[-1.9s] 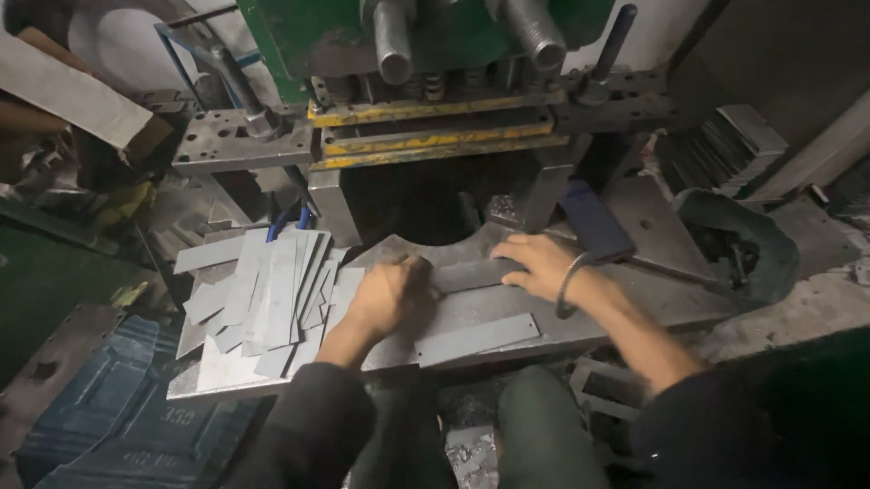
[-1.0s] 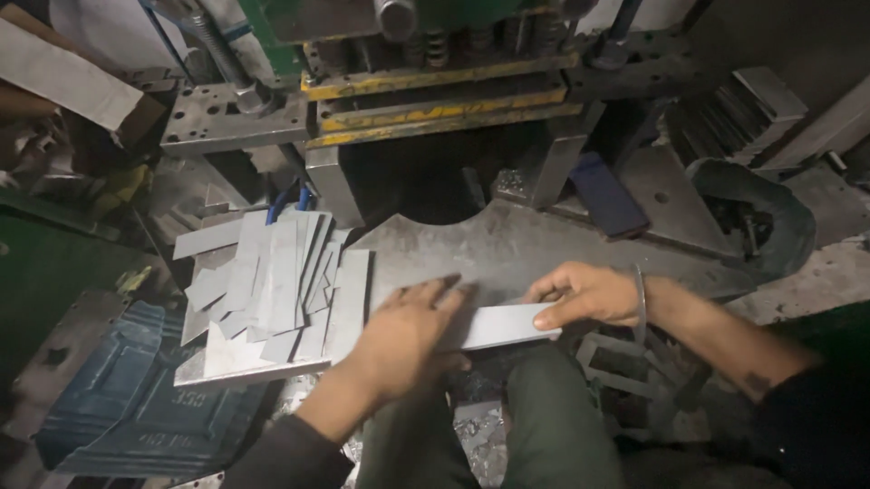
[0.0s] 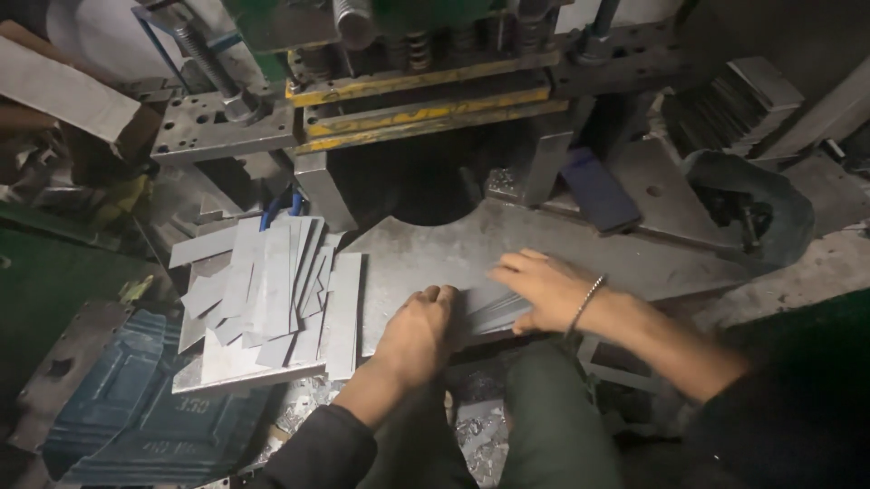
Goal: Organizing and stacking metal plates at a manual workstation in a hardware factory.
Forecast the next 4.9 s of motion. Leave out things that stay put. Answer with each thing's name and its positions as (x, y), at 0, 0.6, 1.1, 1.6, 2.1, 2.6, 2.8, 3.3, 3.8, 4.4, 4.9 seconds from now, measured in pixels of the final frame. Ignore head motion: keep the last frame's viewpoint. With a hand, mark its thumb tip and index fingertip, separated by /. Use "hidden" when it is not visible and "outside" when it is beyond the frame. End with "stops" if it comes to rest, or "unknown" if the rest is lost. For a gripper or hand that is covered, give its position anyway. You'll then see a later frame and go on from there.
stack of punched metal plates: (487, 307) (462, 261) (459, 257) (461, 257) (461, 262) (459, 258) (458, 257) (458, 266) (455, 262) (472, 299) (495, 338)
left hand: (446, 343)/(448, 298) (427, 281)/(434, 259) (425, 282)/(422, 258) (404, 229)/(400, 258) (397, 228)/(386, 255) (405, 249)/(387, 253) (410, 287)/(401, 240) (410, 290)/(415, 262) (423, 287)/(421, 265) (433, 330)/(432, 300) (483, 380)/(467, 359)
right hand: (519, 337)/(497, 282) (492, 282)/(483, 245) (499, 276)/(487, 240) (507, 211)/(523, 228) (504, 209)/(513, 241) (496, 222)/(508, 235) (490, 268)/(487, 217) (500, 277)/(486, 239) (489, 276)/(480, 247) (503, 307)/(488, 279) (507, 343)/(489, 340)

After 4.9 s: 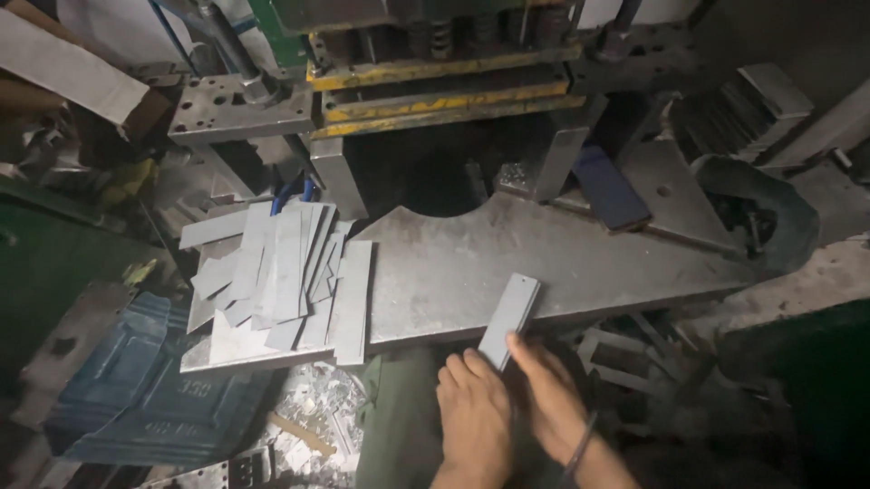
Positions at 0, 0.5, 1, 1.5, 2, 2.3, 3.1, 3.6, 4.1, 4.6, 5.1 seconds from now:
stack of punched metal plates: (500, 337) (508, 362) (574, 454) outside outside outside outside outside outside outside outside
left hand: (487, 379)/(471, 358) (479, 368)/(475, 363) (571, 401)/(592, 391) outside outside outside outside outside outside outside outside
right hand: (512, 342)/(494, 339) (500, 354)/(493, 354) (577, 458)/(550, 428) outside outside outside outside outside outside outside outside

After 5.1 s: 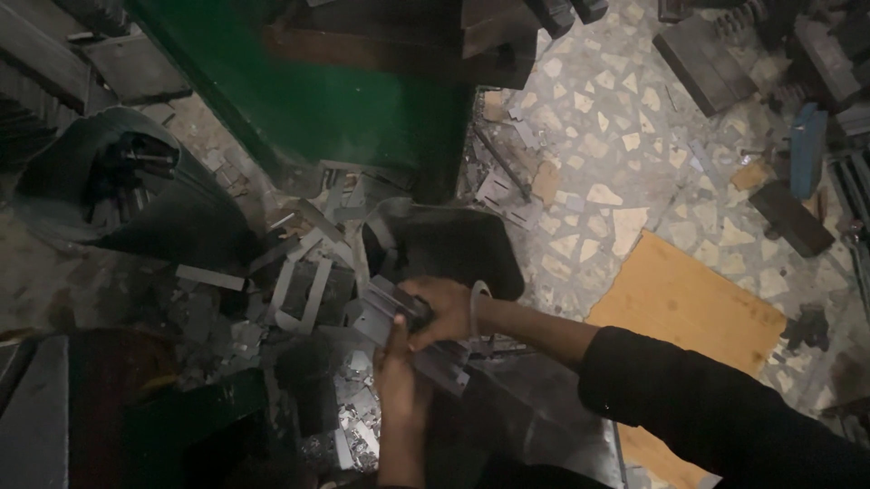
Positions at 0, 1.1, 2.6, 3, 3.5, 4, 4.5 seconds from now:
stack of punched metal plates: (411, 336) (434, 382) (449, 288) hidden hidden hidden hidden
small bunch of punched plates: (404, 299) (451, 275) hidden hidden hidden hidden hidden
left hand: (402, 333)/(407, 330) (418, 351)/(425, 332) (450, 317)/(443, 310) (380, 391)/(372, 365) outside outside outside
right hand: (416, 349)/(399, 303) (472, 284)/(452, 249) (478, 296)/(471, 280) (455, 279)/(446, 259) (256, 425)/(243, 399) outside outside

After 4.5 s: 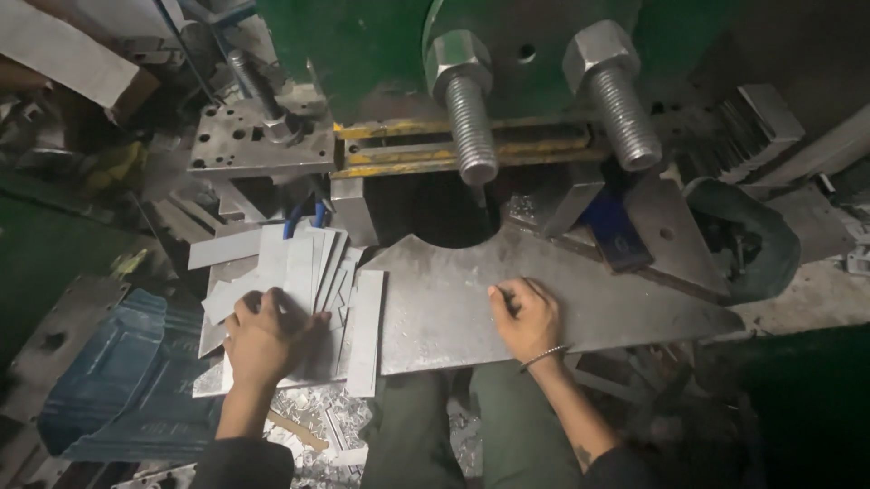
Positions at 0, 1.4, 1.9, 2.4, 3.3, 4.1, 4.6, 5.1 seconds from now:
loose bunch of metal strips: (299, 278) (301, 290) (309, 323) (449, 317) (445, 371) (451, 378) (463, 391) (450, 385)
left hand: (312, 331)/(281, 293) (307, 334)/(281, 305) (309, 344)/(282, 344) (439, 391)/(427, 342) (460, 399)/(459, 402) (468, 419)/(461, 406) (460, 422)/(448, 431) (454, 416)/(443, 410)
right hand: (491, 292)/(498, 295) (495, 287)/(501, 290) (495, 285)/(501, 288) (422, 318)/(444, 291) (471, 369)/(481, 353) (452, 393)/(457, 387) (461, 393)/(467, 383) (467, 379)/(473, 367)

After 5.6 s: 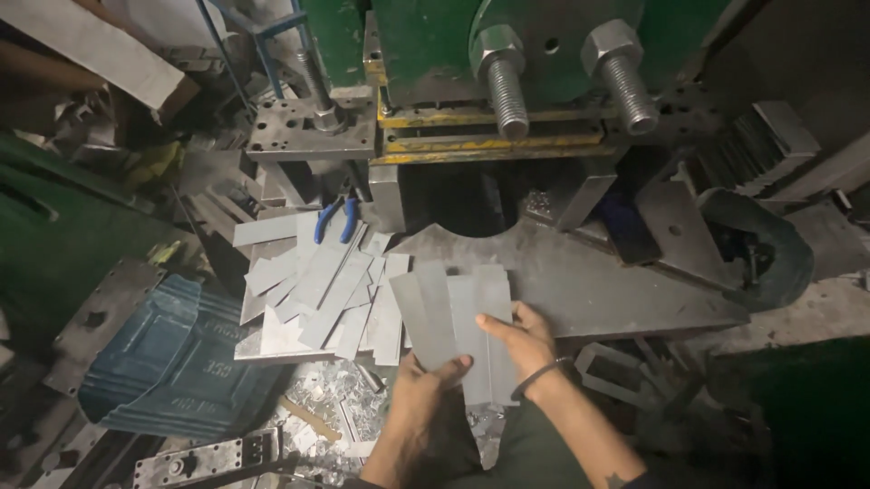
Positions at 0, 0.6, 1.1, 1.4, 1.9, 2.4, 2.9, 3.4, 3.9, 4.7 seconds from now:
loose bunch of metal strips: (455, 330) (444, 319) (382, 321) (286, 288) (310, 286) (317, 294) stops
stack of blank metal strips: (389, 312) (389, 312) (389, 312) (389, 312) (389, 312) (389, 300) (431, 317) (474, 346) (480, 413) (464, 379)
left hand: (463, 361)/(452, 350) (445, 352)/(438, 339) (401, 347)/(402, 333) (313, 302)/(296, 287) (332, 309)/(294, 284) (400, 324)/(382, 298) (431, 343)/(419, 320) (468, 389)/(456, 347) (484, 390)/(496, 412) (475, 359)/(470, 369)
right hand: (485, 323)/(490, 315) (497, 305)/(490, 297) (399, 307)/(402, 291) (384, 296)/(386, 282) (412, 320)/(417, 302) (428, 324)/(420, 308) (463, 343)/(458, 345) (475, 365)/(461, 358) (479, 431)/(463, 430) (476, 438)/(482, 409)

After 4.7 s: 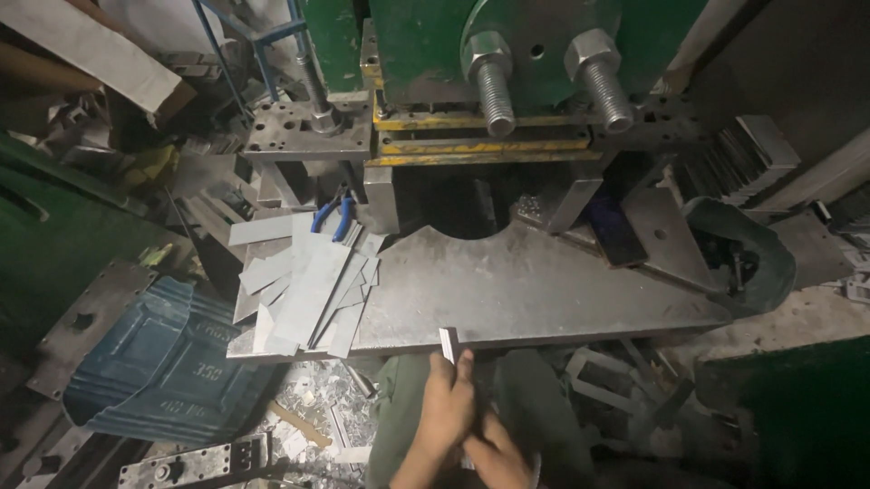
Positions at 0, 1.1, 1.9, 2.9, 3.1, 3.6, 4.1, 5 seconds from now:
stack of blank metal strips: (455, 380) (436, 379) (436, 384) (419, 329) stops
single blank metal strip: hidden hidden hidden (491, 185) (485, 151) (467, 144) (484, 140) (491, 139)
left hand: (466, 359)/(462, 370) (434, 369)/(451, 365) (444, 385)/(439, 377) (432, 329)/(426, 322) stops
right hand: (466, 438)/(473, 411) (485, 402)/(489, 399) (486, 390)/(473, 403) (499, 202)/(503, 196) (492, 166)/(494, 168) (490, 155)/(494, 157) (491, 146)/(493, 148) (496, 147)/(501, 150)

